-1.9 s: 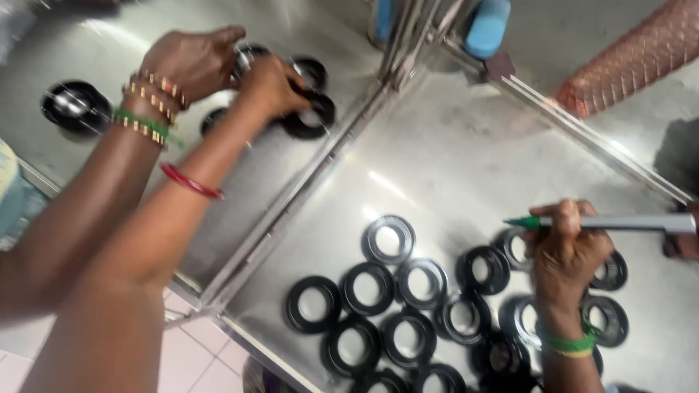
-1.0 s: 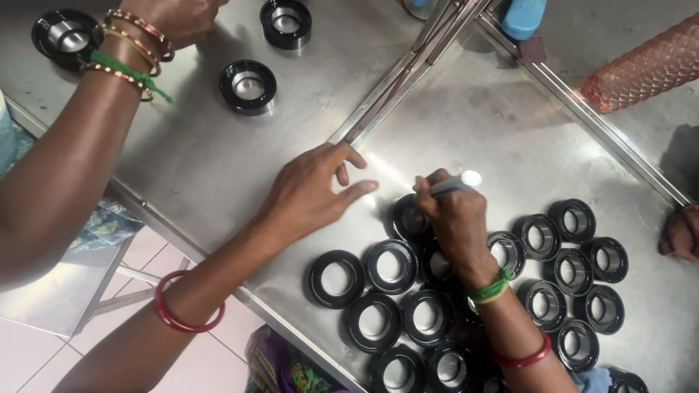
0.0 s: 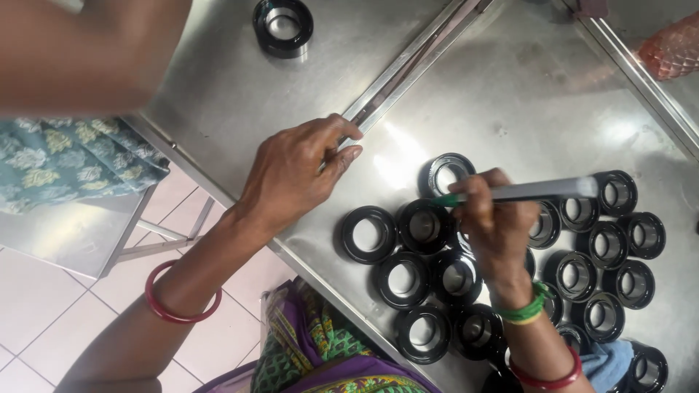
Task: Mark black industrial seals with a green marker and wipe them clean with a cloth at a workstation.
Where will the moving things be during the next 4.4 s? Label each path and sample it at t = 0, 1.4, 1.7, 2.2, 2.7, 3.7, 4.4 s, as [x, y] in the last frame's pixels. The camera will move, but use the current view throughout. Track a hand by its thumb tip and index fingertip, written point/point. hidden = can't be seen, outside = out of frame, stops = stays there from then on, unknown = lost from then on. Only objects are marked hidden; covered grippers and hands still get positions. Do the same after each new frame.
green marker: [516, 192] [461, 241] [612, 209] [533, 199] [499, 242] [404, 78] [620, 171]
black ring seal: [449, 178] [449, 178] [449, 178] [449, 178] [449, 178] [386, 39] outside
black ring seal: [497, 224] [497, 224] [497, 224] [497, 224] [485, 236] [378, 102] [334, 10]
black ring seal: [425, 226] [425, 226] [425, 226] [425, 226] [428, 213] [308, 85] hidden
black ring seal: [367, 235] [367, 235] [367, 235] [374, 219] [364, 181] [276, 112] hidden
black ring seal: [402, 279] [402, 279] [402, 279] [414, 279] [373, 251] [287, 151] hidden
left hand: [359, 152]/[357, 138] [392, 198]/[383, 181] [422, 267]/[413, 204] [395, 262]/[405, 231] [366, 237]/[394, 205] [285, 145]/[291, 107] outside
right hand: [467, 180]/[458, 198] [421, 231]/[431, 239] [573, 185]/[550, 205] [506, 183]/[505, 196] [475, 232]/[481, 219] [380, 98]/[387, 69] [569, 141]/[583, 126]

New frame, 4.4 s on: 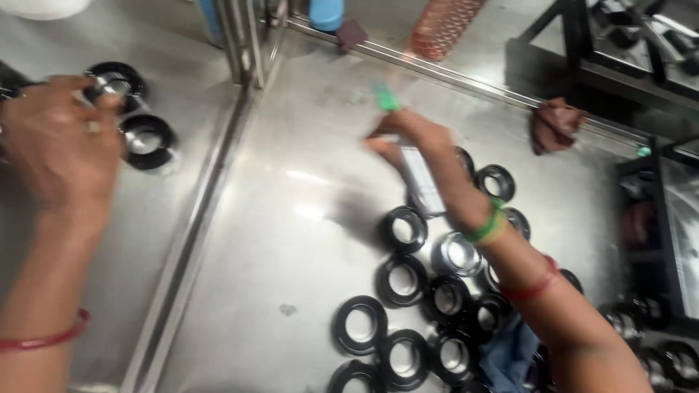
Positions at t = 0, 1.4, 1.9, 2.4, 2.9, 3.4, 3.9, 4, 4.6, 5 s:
green marker: [412, 153] [354, 164] [277, 145] [278, 139] [258, 211] [320, 162] [320, 171] [332, 161] [321, 116] [387, 126]
green marker cap: hidden [158, 289] [173, 346] [166, 347] [161, 344] [160, 345] [168, 334] [164, 335] [162, 326] [191, 307]
left hand: [107, 120]/[98, 115] [171, 255]/[170, 249] [197, 313]/[187, 305] [202, 320]/[190, 310] [196, 317]/[190, 310] [192, 317]/[186, 311] [199, 305]/[196, 301] [195, 304]/[192, 301] [195, 298]/[192, 293] [224, 282]/[218, 278]
right hand: [366, 151]/[371, 134] [355, 127]/[342, 152] [256, 128]/[271, 147] [257, 125]/[271, 140] [230, 205]/[252, 213] [308, 145]/[311, 167] [303, 157]/[318, 170] [316, 145]/[326, 162] [299, 102]/[311, 123] [378, 106]/[378, 133]

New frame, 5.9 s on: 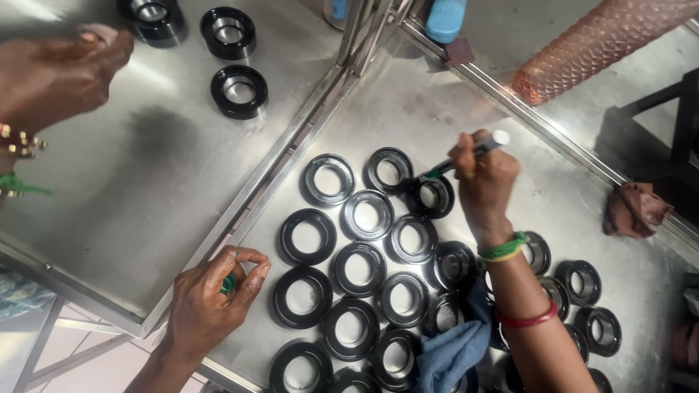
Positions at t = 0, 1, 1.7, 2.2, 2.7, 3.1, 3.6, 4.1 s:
green marker: [466, 156] [449, 205] [359, 256] [370, 248] [392, 233] [473, 218] [395, 228] [392, 229]
green marker cap: [228, 284] [245, 283] [245, 275] hidden hidden hidden hidden hidden
black ring seal: [307, 237] [307, 237] [307, 237] [307, 237] [307, 237] [311, 231] [289, 192] [138, 34]
black ring seal: [301, 297] [301, 297] [301, 297] [301, 297] [304, 291] [307, 289] [305, 251] [172, 3]
black ring seal: [328, 179] [328, 179] [328, 179] [328, 179] [328, 179] [328, 179] [328, 179] [344, 169]
left hand: [264, 270]/[257, 262] [283, 267]/[273, 261] [276, 256]/[269, 253] [279, 255]/[268, 241] [312, 280]/[306, 249] [306, 263]/[305, 247] [308, 236]/[292, 205] [318, 174]/[329, 158]
right hand: [460, 134]/[456, 159] [446, 185]/[445, 206] [326, 247]/[345, 252] [342, 237]/[357, 245] [364, 218]/[381, 230] [450, 200]/[444, 202] [394, 263]/[389, 234] [391, 263]/[386, 241]

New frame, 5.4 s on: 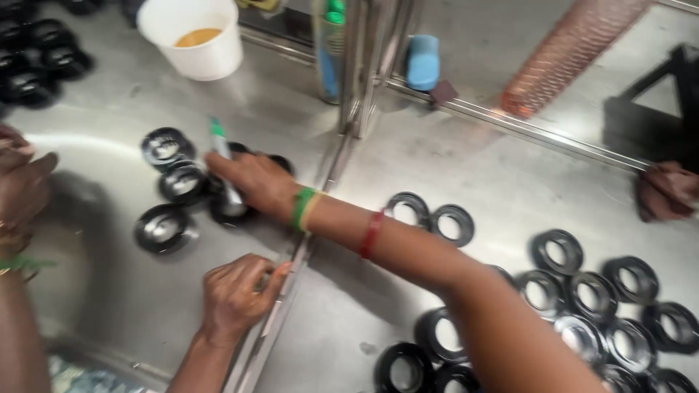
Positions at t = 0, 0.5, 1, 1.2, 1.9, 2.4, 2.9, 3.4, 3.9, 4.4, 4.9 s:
green marker: [224, 162] [437, 223] [396, 205] [281, 208] [561, 319] [663, 234] outside outside outside outside [623, 337]
green marker cap: hidden hidden hidden hidden hidden hidden hidden hidden [634, 276] [596, 265] hidden
blue cloth: [480, 370] [480, 370] [480, 370] [480, 370] [480, 370] [480, 370] [553, 274] [554, 181] stops
black ring seal: [232, 205] [233, 178] stops
black ring seal: [273, 170] [240, 134] stops
black ring seal: [407, 212] [373, 213] [279, 227] [221, 234] hidden hidden hidden hidden hidden hidden hidden
black ring seal: [451, 225] [416, 222] [369, 202] [282, 201] hidden hidden hidden hidden hidden hidden hidden
left hand: [289, 265]/[268, 278] [357, 245]/[364, 223] [286, 253]/[282, 242] [235, 258]/[222, 245] [426, 272]/[423, 257] [493, 315]/[485, 296] [471, 274]/[463, 264] [627, 324]/[628, 285] [671, 342]/[671, 306] [630, 331]/[616, 300] [518, 291]/[510, 262]
right hand: [226, 176]/[207, 161] [410, 247]/[426, 234] [378, 236]/[379, 219] [287, 236]/[267, 221] [537, 381]/[541, 335] [598, 269]/[631, 265] [637, 286]/[661, 266] [695, 336]/outside outside [658, 381]/outside [554, 327]/[603, 327]

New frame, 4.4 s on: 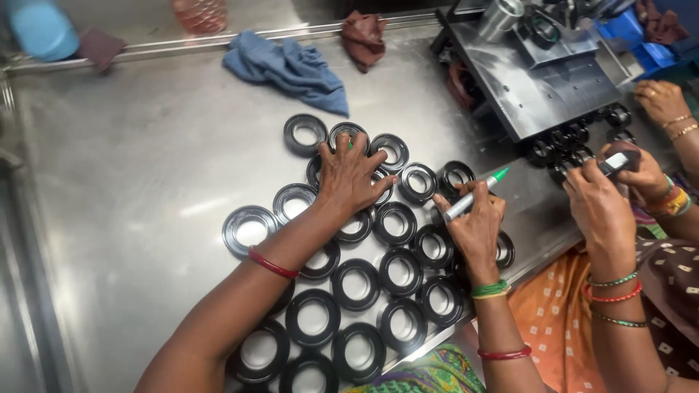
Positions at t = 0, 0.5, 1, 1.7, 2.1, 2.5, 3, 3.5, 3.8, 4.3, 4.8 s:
green marker: [476, 194] [386, 193] [258, 216] [23, 354] outside outside [53, 270] [85, 251] [74, 176] [90, 196] [173, 236]
left hand: [397, 180]/[381, 161] [300, 213]/[281, 190] outside outside outside outside outside outside outside outside outside
right hand: [434, 202]/[463, 190] [344, 220]/[372, 195] [262, 218]/[249, 213] outside/[19, 365] outside outside [3, 284]/[76, 278] [40, 261]/[84, 267] [24, 172]/[76, 188] [47, 197]/[98, 206] [140, 237]/[182, 250]

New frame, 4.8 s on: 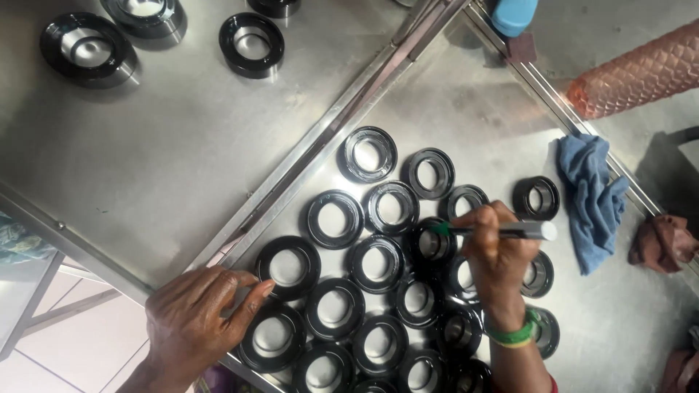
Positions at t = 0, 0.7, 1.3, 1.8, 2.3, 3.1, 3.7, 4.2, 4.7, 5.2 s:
green marker: [494, 230] [539, 186] [597, 213] [444, 208] [442, 198] [437, 105] [244, 85] [392, 178] [391, 137] [310, 37]
black ring seal: [368, 154] [368, 154] [368, 154] [368, 154] [368, 154] [368, 154] [368, 149] [367, 145] [362, 106] [314, 14]
black ring seal: [391, 207] [391, 207] [391, 207] [391, 207] [391, 207] [391, 207] [391, 207] [388, 203] [366, 169] [286, 54]
black ring seal: [333, 219] [333, 219] [333, 219] [336, 203] [334, 184] [311, 163] [191, 96] hidden hidden hidden
black ring seal: [287, 267] [287, 267] [287, 267] [303, 255] [310, 243] hidden hidden hidden hidden hidden
black ring seal: [428, 172] [428, 172] [428, 172] [428, 172] [430, 165] [389, 90] [298, 69] [309, 1] [309, 1] hidden
black ring seal: [431, 242] [431, 242] [431, 242] [428, 235] [433, 220] [404, 145] [256, 114] [245, 16] stops
left hand: [268, 286]/[246, 287] [260, 235]/[314, 214] [263, 229]/[317, 216] [289, 243]/[319, 220] [314, 228]/[319, 206] [281, 192]/[309, 171] [162, 132]/[189, 119] [300, 255]/[307, 245] [288, 281]/[306, 265] [319, 369]/[346, 283]
right hand: [489, 212]/[465, 235] [540, 159]/[504, 179] [597, 198]/[557, 198] [428, 241]/[436, 214] [451, 233]/[427, 203] [405, 119]/[432, 97] [261, 96]/[233, 91] [400, 192]/[385, 181] [369, 146]/[377, 147] [301, 65]/[299, 40]

